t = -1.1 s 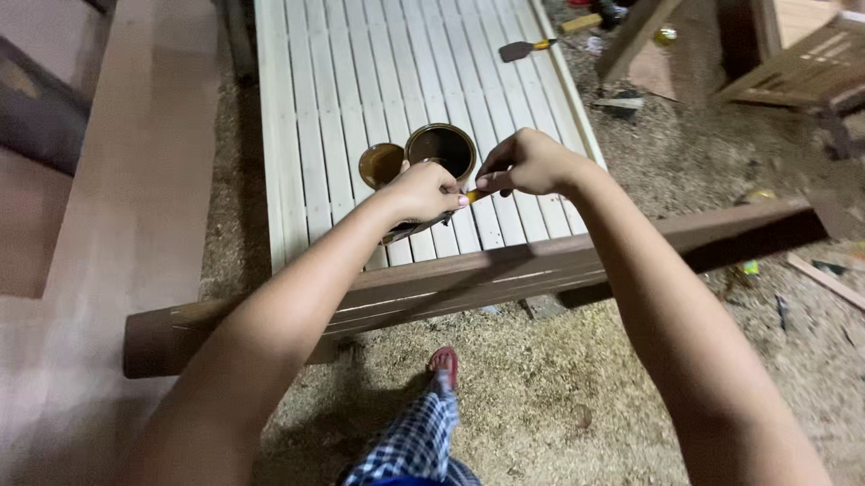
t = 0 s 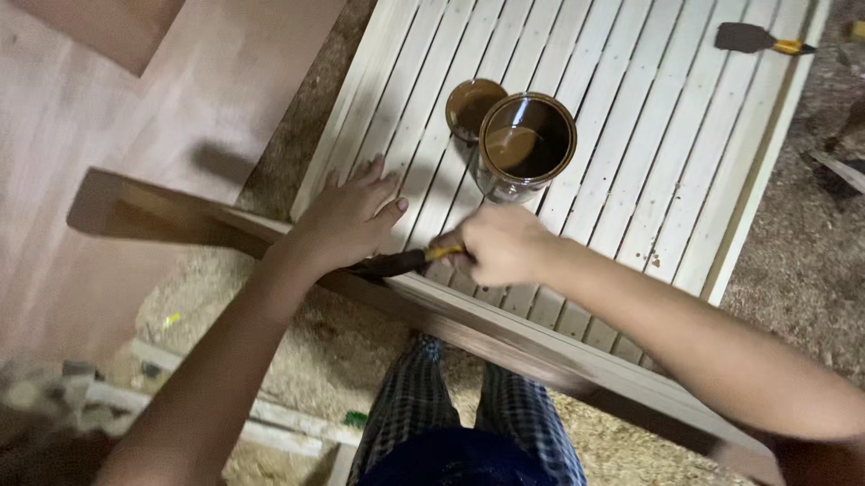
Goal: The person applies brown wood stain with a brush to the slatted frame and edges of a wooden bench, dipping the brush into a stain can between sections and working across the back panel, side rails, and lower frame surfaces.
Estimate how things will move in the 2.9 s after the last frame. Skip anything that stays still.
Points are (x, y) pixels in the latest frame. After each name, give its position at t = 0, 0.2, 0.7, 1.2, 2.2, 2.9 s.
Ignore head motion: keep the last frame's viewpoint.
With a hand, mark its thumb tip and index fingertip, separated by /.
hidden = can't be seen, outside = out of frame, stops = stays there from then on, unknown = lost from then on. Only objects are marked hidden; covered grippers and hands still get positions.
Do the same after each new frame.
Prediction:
yellow-handled paintbrush: (416, 258) (502, 311) (415, 281) (407, 288) (600, 369) (513, 337)
left hand: (404, 203)/(395, 174) (402, 210)/(385, 161) (384, 227)/(370, 193) (380, 233)/(361, 215) (434, 241)/(418, 215) (459, 233)/(447, 201)
right hand: (482, 253)/(451, 249) (548, 307)/(520, 302) (435, 283)/(425, 281) (433, 284)/(448, 292) (633, 378)/(608, 374) (570, 338)/(548, 328)

